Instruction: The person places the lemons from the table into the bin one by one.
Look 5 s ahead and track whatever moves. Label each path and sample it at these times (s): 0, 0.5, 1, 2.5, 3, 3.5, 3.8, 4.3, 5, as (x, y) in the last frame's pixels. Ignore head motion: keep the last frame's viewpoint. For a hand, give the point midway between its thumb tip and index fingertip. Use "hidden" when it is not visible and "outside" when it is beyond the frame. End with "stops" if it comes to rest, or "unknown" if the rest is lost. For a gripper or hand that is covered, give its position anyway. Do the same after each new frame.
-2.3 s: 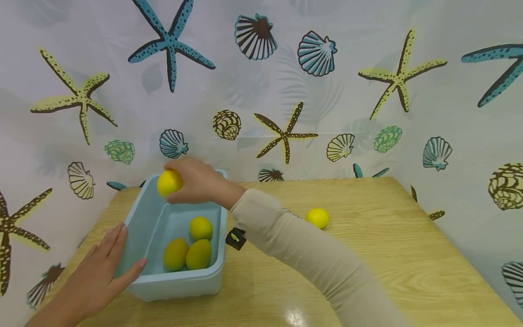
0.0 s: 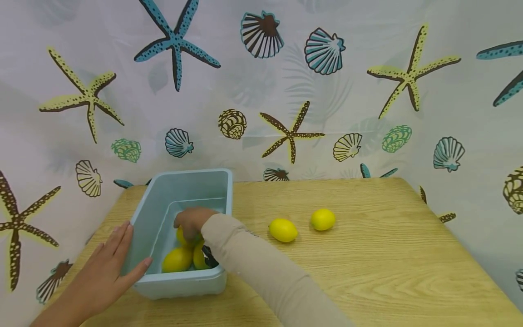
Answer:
yellow lemon: (284, 230) (284, 230) (284, 230) (284, 230) (284, 230) (282, 230) (282, 230) (280, 225) (263, 186)
right hand: (187, 230) (189, 235) (184, 235) (256, 203) (277, 220) (279, 224) (279, 225) (278, 220) (262, 184)

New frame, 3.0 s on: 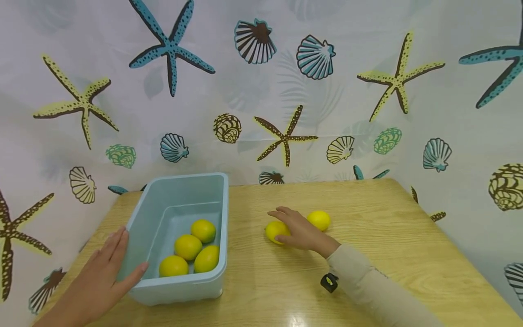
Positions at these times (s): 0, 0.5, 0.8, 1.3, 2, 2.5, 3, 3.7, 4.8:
yellow lemon: (278, 232) (278, 231) (278, 231) (275, 227) (258, 188) (213, 176) (174, 183) (158, 195) (156, 240)
right hand: (273, 222) (275, 226) (275, 227) (274, 222) (257, 186) (214, 175) (178, 181) (164, 193) (162, 238)

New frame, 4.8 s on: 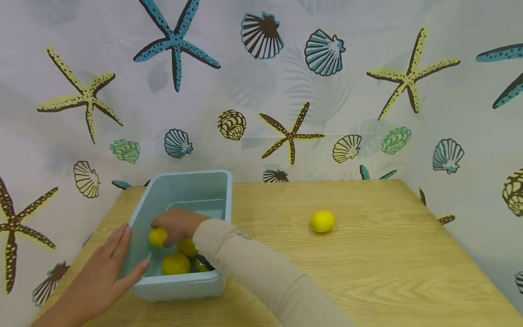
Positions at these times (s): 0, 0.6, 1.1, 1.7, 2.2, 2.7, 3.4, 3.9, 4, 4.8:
yellow lemon: (159, 237) (176, 253) (176, 249) (179, 244) stops
yellow lemon: (323, 221) (323, 221) (323, 221) (323, 221) (323, 221) (323, 221) (322, 222) (321, 222) (321, 222) (293, 195)
right hand: (165, 235) (174, 240) (173, 242) (160, 228) (169, 182) (264, 179) (314, 219) (315, 220) (315, 219) (288, 195)

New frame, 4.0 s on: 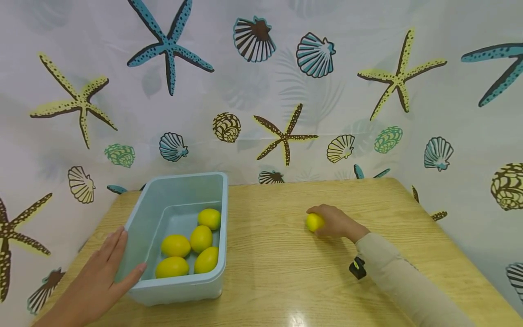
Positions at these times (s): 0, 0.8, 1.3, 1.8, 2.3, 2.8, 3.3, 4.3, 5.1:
yellow lemon: (316, 222) (288, 195) (242, 177) (199, 180) (169, 185) (161, 193) (168, 210) (188, 230) (188, 240)
right hand: (310, 219) (283, 195) (240, 179) (199, 181) (170, 185) (164, 191) (174, 209) (189, 222) (191, 232)

